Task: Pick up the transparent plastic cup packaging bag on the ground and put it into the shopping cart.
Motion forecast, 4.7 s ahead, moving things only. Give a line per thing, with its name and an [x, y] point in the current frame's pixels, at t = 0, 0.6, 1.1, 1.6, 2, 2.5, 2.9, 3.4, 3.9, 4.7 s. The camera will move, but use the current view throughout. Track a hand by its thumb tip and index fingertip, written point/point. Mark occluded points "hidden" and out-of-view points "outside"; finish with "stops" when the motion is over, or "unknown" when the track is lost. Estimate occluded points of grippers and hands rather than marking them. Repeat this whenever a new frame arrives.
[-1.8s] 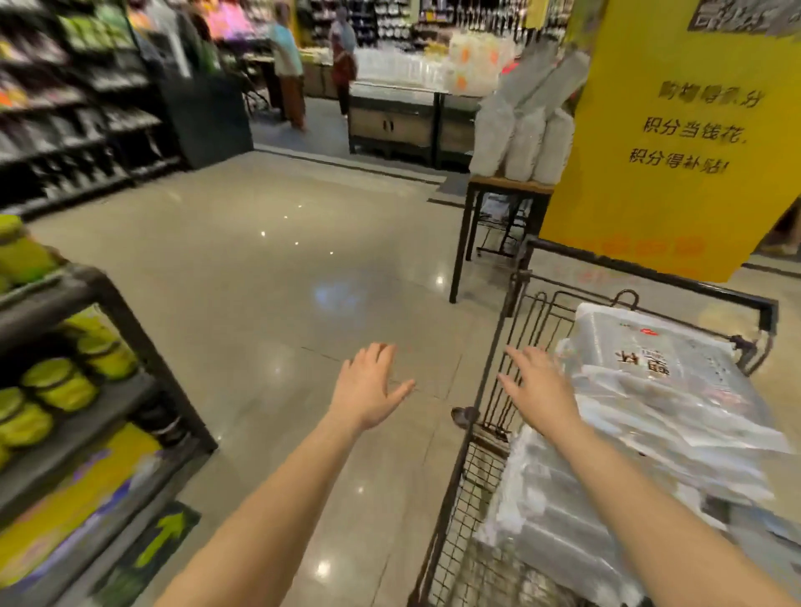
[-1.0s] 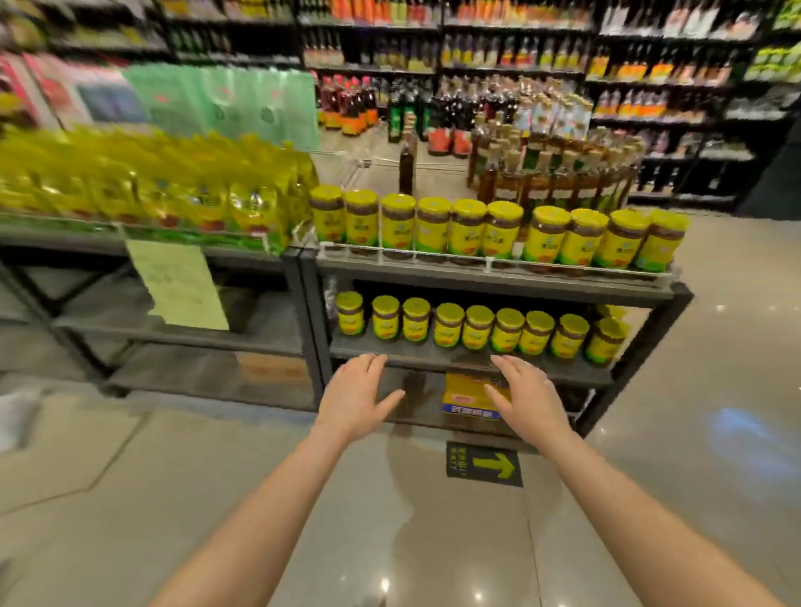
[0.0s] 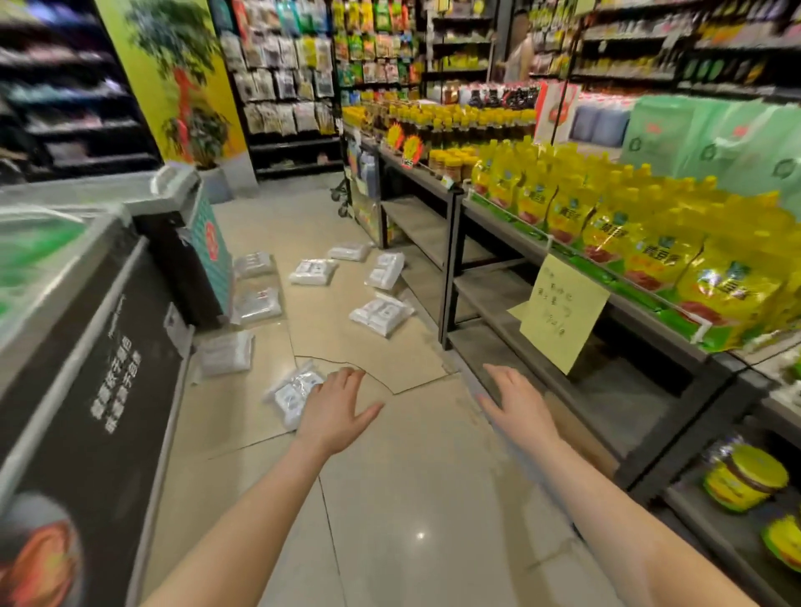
transparent bag of plastic cups: [295, 393] [295, 393] [295, 393] [295, 393] [295, 393] [295, 393] [301, 391] [287, 360] [242, 293] [214, 314]
left hand: [382, 401]/[361, 374] [310, 315]/[300, 307] [315, 275]/[301, 272] [265, 277]/[254, 277] [252, 292]/[240, 295] [275, 364]/[265, 370] [284, 398]/[271, 410] [267, 365]/[252, 380] [224, 297]/[206, 312] [212, 317]/[202, 345]
right hand: [477, 390]/[486, 362] [380, 304]/[388, 288] [364, 262]/[369, 253] [322, 265]/[326, 260] [309, 277]/[312, 275] [313, 344]/[318, 342] [313, 377]/[322, 375] [301, 347]/[308, 345] [246, 277]/[255, 275] [211, 295]/[196, 294]

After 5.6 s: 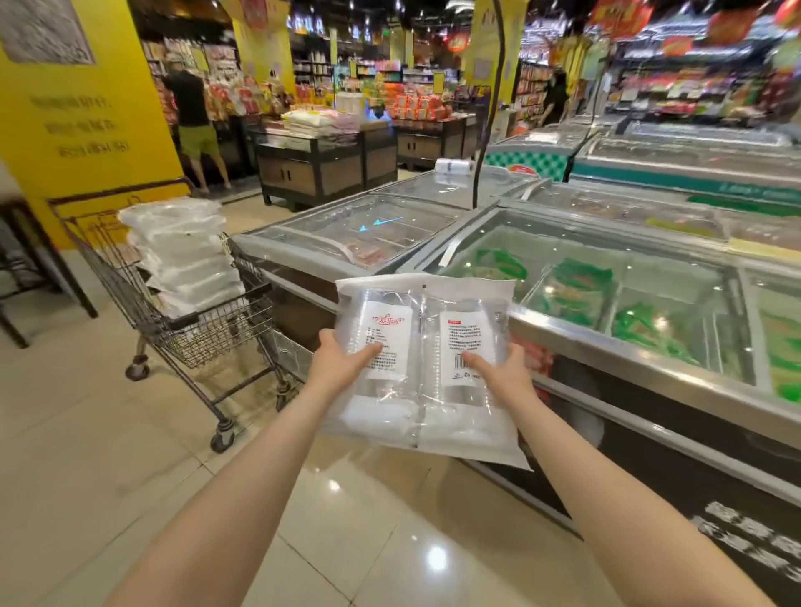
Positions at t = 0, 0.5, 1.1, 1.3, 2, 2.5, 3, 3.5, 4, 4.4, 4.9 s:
transparent bag of plastic cups: [423, 365] [329, 326] [221, 293] [196, 283] [173, 241] [183, 252] [210, 290] [212, 292] [219, 301] [198, 276] [175, 260]
left hand: [379, 344]/[342, 337] [292, 318]/[258, 322] [188, 285]/[163, 287] [161, 272]/[138, 273] [158, 228]/[140, 219] [178, 243]/[173, 239] [209, 281]/[210, 274] [208, 298]/[211, 281] [216, 302]/[222, 295] [207, 269]/[218, 264] [218, 254]/[239, 253]
right hand: [461, 355]/[500, 346] [356, 310]/[381, 304] [250, 281]/[278, 282] [228, 277]/[256, 276] [204, 232]/[220, 218] [202, 250]/[208, 234] [231, 290]/[237, 277] [233, 292]/[234, 275] [238, 303]/[237, 285] [229, 276]/[239, 266] [234, 274]/[256, 267]

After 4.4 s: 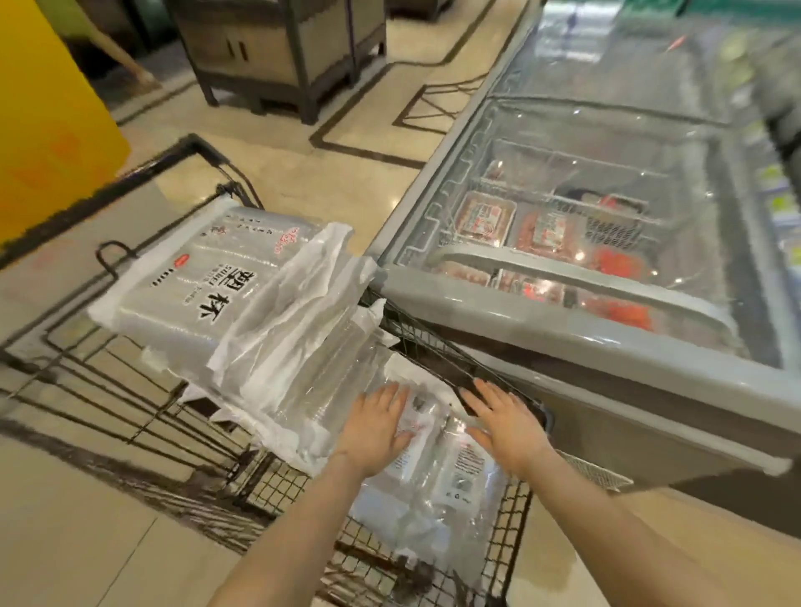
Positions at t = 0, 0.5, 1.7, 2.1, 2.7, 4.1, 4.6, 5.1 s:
transparent bag of plastic cups: [432, 469] [412, 452] stops
left hand: [418, 425]/[406, 381] [644, 528]/[624, 455] unknown
right hand: [466, 421]/[463, 381] [736, 596]/[770, 542] unknown

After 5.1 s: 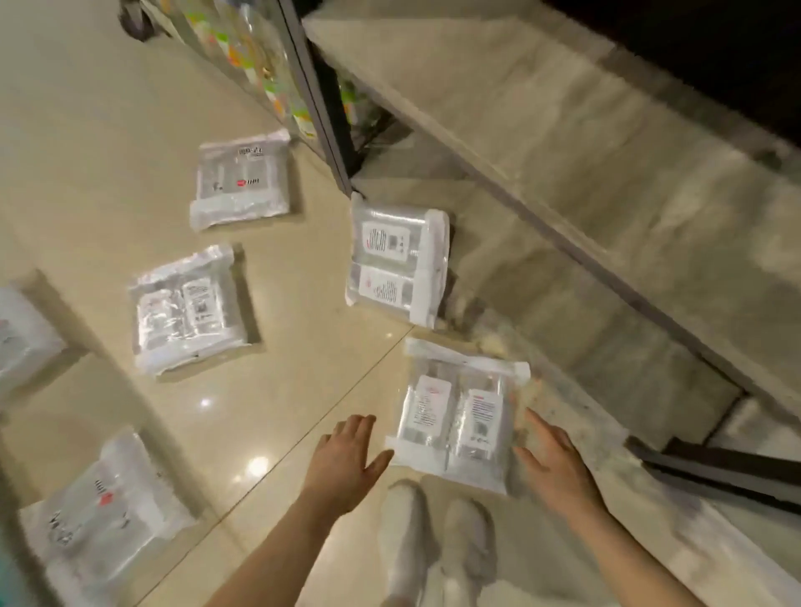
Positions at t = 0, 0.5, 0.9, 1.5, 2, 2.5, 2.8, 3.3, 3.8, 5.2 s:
transparent bag of plastic cups: [456, 415] [458, 416] [462, 432] outside hidden hidden hidden hidden hidden hidden
left hand: [391, 447]/[373, 412] [430, 407]/[397, 386] [426, 416]/[384, 393] outside/[338, 391] unknown
right hand: [518, 443]/[529, 406] [485, 415]/[508, 393] [506, 424]/[537, 393] outside unknown

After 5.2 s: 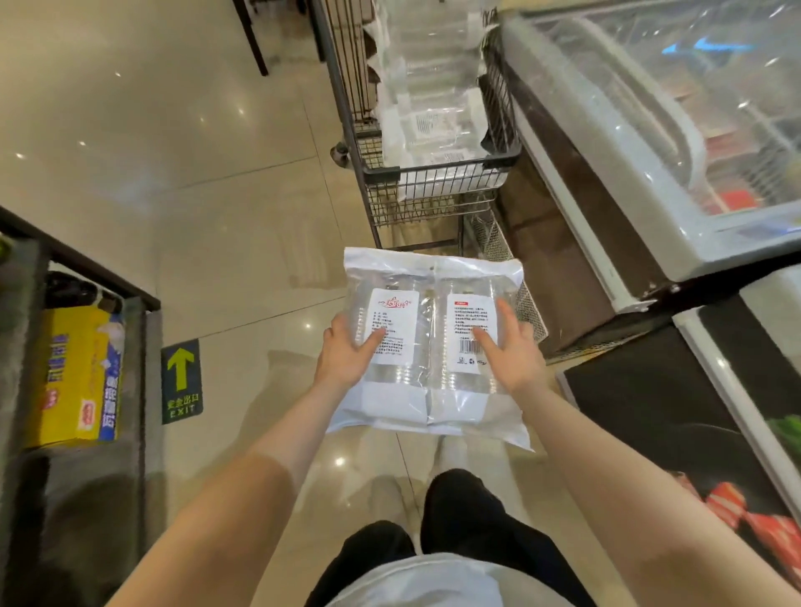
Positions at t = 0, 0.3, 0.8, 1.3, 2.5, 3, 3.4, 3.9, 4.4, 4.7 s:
transparent bag of plastic cups: [431, 345] [448, 233] [454, 103] [438, 77] [439, 83] [439, 83] hidden hidden hidden hidden
left hand: [382, 329]/[350, 315] [402, 227]/[365, 222] [415, 101]/[380, 106] [408, 80]/[375, 87] [314, 130]/[283, 133] [235, 366]/[189, 391] outside outside outside outside
right hand: [477, 327]/[504, 299] [488, 219]/[510, 194] [490, 94]/[509, 72] [468, 72]/[481, 48] [340, 107]/[327, 88] [240, 263]/[207, 254] [138, 515]/[78, 538] outside outside outside

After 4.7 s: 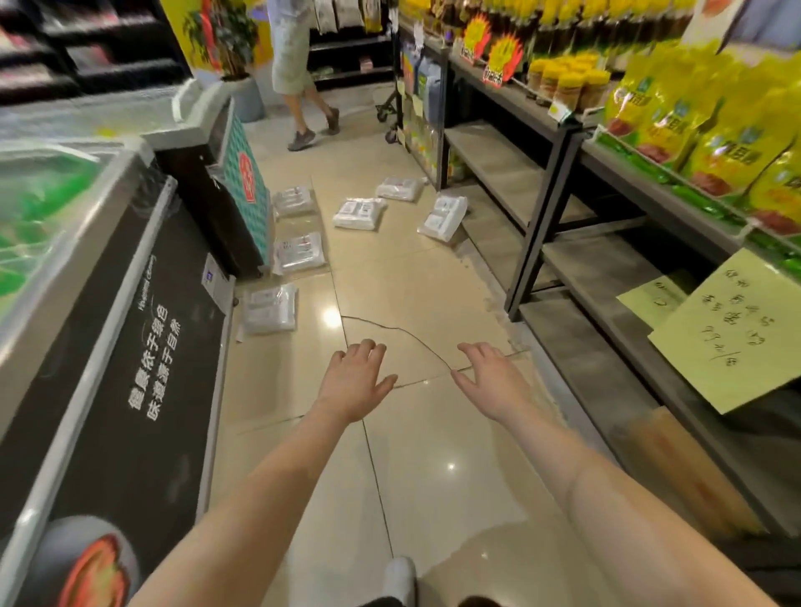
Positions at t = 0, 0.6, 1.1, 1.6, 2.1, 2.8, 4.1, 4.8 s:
transparent bag of plastic cups: [268, 308] [268, 308] [268, 308] [268, 308] [268, 308] [268, 308] [269, 302] [241, 212]
left hand: [394, 373]/[381, 347] [367, 260]/[353, 249] [304, 241]/[290, 238] [246, 212]/[237, 210] [266, 179]/[254, 179] [235, 212]/[223, 220] [266, 312]/[261, 329] [241, 219]/[232, 237]
right hand: [454, 368]/[462, 342] [419, 246]/[420, 231] [351, 217]/[352, 208] [301, 192]/[304, 185] [300, 160]/[298, 157] [260, 185]/[256, 185] [270, 286]/[272, 287] [239, 195]/[239, 206]

